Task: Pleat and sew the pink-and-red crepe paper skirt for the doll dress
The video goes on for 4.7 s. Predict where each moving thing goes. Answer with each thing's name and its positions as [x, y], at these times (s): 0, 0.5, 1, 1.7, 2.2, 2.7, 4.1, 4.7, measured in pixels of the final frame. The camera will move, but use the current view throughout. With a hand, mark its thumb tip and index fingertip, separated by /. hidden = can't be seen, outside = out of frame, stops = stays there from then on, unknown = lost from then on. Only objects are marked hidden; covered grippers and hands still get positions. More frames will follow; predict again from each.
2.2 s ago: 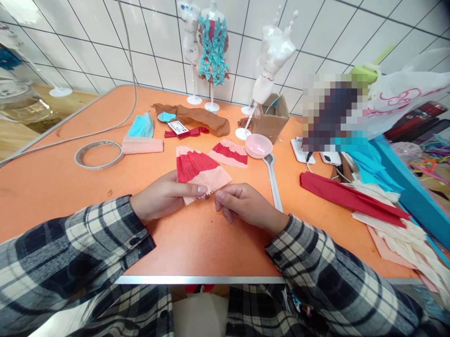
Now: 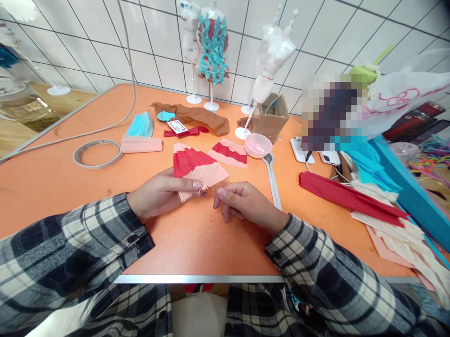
left hand: [203, 187]/[206, 186] [206, 189]/[208, 187] [206, 190]/[211, 188] [206, 190]/[211, 187] [205, 191]/[211, 188] [205, 191]/[210, 189] [208, 186]/[217, 190] [211, 184]/[204, 189]

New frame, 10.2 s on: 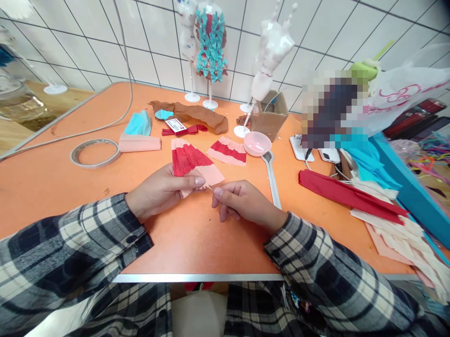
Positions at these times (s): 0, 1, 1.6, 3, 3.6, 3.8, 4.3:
left hand: [207, 183]/[190, 192] [208, 185]/[196, 190] [207, 184]/[196, 188] [208, 184]/[193, 190] [206, 183]/[192, 192] [206, 184]/[195, 190] [205, 186]/[201, 185]

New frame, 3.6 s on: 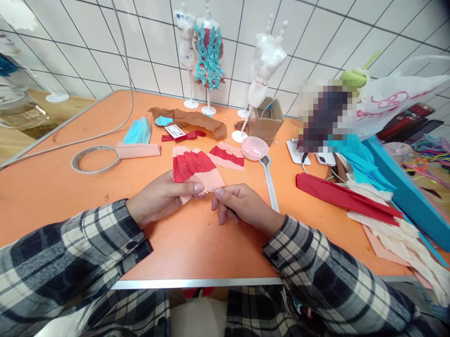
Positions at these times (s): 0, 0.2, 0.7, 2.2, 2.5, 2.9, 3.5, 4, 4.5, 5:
left hand: [205, 188]/[191, 197] [205, 189]/[195, 195] [204, 191]/[200, 191] [204, 191]/[199, 192] [201, 184]/[202, 185] [204, 188]/[191, 198] [205, 188]/[197, 194] [204, 188]/[194, 197] [202, 190]/[198, 194] [203, 191]/[201, 191]
right hand: [210, 190]/[214, 211] [209, 193]/[214, 212] [209, 194]/[215, 214] [207, 200]/[215, 218] [208, 193]/[214, 211] stops

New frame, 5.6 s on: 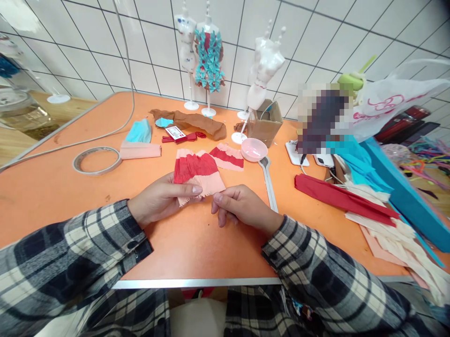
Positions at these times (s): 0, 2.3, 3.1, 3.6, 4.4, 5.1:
large pink-and-red pleated crepe paper skirt piece: [197, 173] [195, 172] [196, 172] [197, 175] [189, 167] [203, 177]
thin metal awl with dark handle: [217, 199] [220, 200] [219, 200] [217, 200] [214, 198] [238, 182]
left hand: [203, 192]/[203, 191] [201, 188]/[196, 191] [201, 189]/[200, 192] [201, 193]/[199, 197] [195, 183]/[200, 177] [203, 191]/[214, 181]
right hand: [209, 195]/[212, 215] [212, 190]/[214, 210] [211, 194]/[212, 213] [210, 195]/[213, 215] [212, 200]/[215, 218] [215, 188]/[225, 186]

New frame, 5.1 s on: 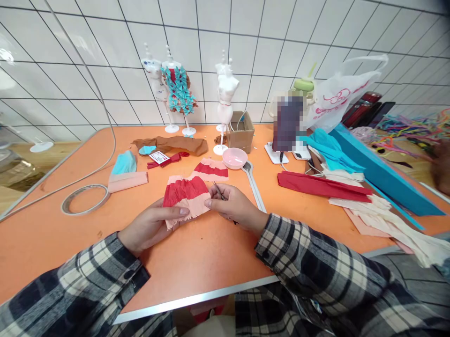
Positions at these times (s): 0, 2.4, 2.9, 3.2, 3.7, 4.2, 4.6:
large pink-and-red pleated crepe paper skirt piece: [187, 196] [178, 192] stops
thin metal awl with dark handle: [221, 194] [207, 215] [207, 214] [207, 214] [206, 214] [205, 215] [209, 216]
left hand: [189, 209]/[199, 198] [192, 201]/[191, 207] [190, 201]/[193, 204] [192, 202]/[192, 211] [192, 203]/[191, 212] [189, 201]/[190, 202] [191, 202]/[192, 209]
right hand: [200, 204]/[211, 199] [196, 210]/[197, 218] [196, 210]/[198, 218] [197, 209]/[199, 220] [197, 210]/[199, 221] [196, 211]/[199, 223] [197, 207]/[200, 218]

